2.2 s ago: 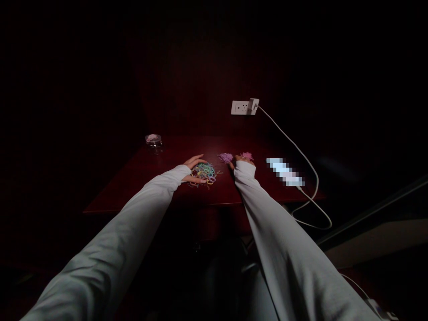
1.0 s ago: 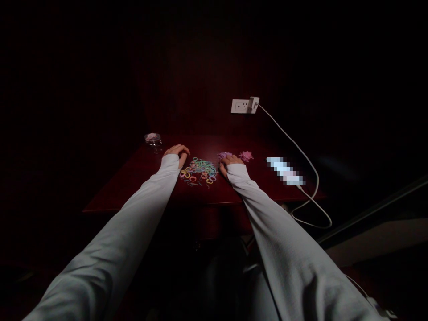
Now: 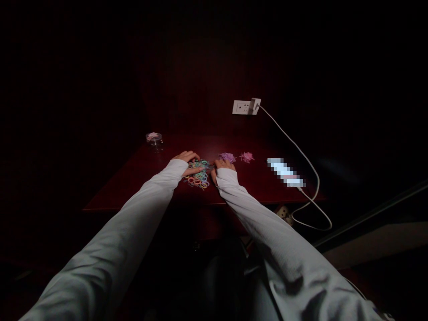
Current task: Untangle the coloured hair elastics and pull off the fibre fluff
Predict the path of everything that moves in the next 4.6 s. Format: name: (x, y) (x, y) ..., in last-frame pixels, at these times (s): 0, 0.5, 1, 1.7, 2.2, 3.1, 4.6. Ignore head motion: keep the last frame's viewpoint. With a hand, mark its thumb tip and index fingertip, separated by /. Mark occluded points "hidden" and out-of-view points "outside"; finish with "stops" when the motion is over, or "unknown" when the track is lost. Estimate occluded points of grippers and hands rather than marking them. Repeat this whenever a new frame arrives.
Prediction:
left hand: (200, 168)/(198, 162) (199, 167)/(198, 164) (198, 159)/(198, 159) (196, 160)/(195, 159) (197, 168)/(192, 165) (191, 161)/(191, 161) (195, 167)/(191, 168)
right hand: (214, 169)/(211, 166) (214, 170)/(213, 166) (214, 169)/(212, 166) (211, 169)/(208, 162) (206, 168)/(205, 164) stops

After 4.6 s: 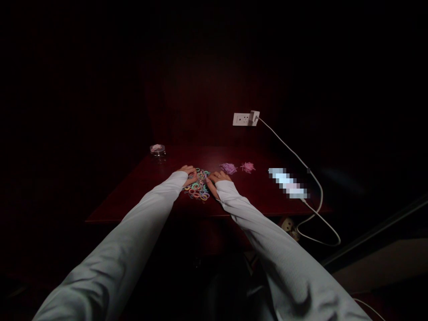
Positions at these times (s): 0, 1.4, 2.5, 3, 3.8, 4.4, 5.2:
left hand: (197, 177)/(192, 179) (195, 179)/(193, 178) (204, 173)/(200, 175) (205, 179)/(201, 180) stops

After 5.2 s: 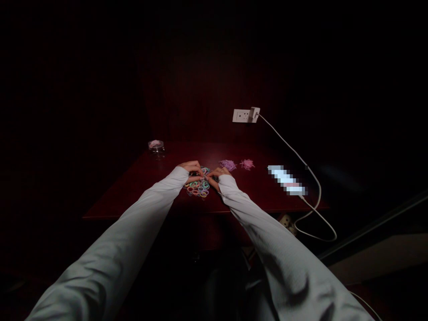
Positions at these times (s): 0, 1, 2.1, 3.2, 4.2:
left hand: (204, 177)/(202, 177) (203, 176)/(202, 177) (204, 179)/(203, 180) (203, 176)/(200, 179) (194, 163)/(193, 168)
right hand: (204, 176)/(205, 178) (208, 172)/(209, 177) (205, 172)/(205, 176) (215, 167)/(215, 170) (254, 162)/(251, 167)

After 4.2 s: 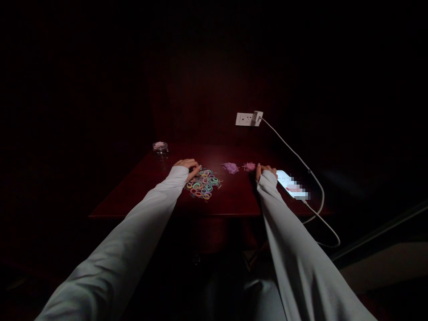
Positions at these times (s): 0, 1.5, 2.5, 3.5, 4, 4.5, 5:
left hand: (198, 165)/(197, 170) (199, 176)/(200, 175) (203, 175)/(204, 174) (204, 172)/(202, 174) (200, 175)/(197, 177) stops
right hand: (257, 165)/(254, 171) (241, 169)/(241, 173) (205, 177)/(208, 179) (233, 166)/(232, 170) (237, 169)/(238, 170) (242, 171)/(241, 171) (241, 170)/(240, 171)

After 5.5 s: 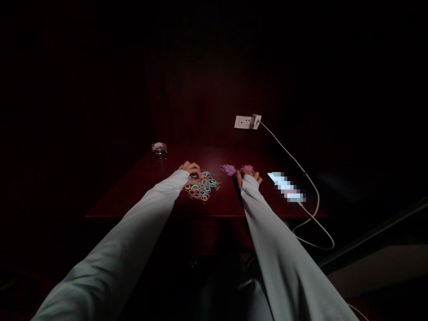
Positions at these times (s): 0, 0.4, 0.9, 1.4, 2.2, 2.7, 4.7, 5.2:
left hand: (198, 180)/(199, 179) (200, 178)/(198, 179) (199, 174)/(198, 175) (194, 179)/(197, 178) (201, 176)/(202, 175) (203, 179)/(204, 177) (198, 171)/(201, 172) (200, 172)/(202, 170)
right hand: (238, 172)/(237, 173) (238, 172)/(237, 174) (237, 173)/(237, 174) (237, 173)/(236, 175) (204, 179)/(205, 177) (207, 178)/(207, 178) (254, 169)/(255, 170) (252, 172)/(249, 174)

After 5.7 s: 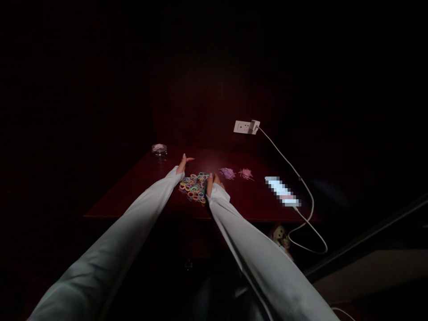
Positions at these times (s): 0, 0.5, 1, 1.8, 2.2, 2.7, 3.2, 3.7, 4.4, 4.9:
right hand: (210, 174)/(213, 173) (220, 168)/(210, 166) unknown

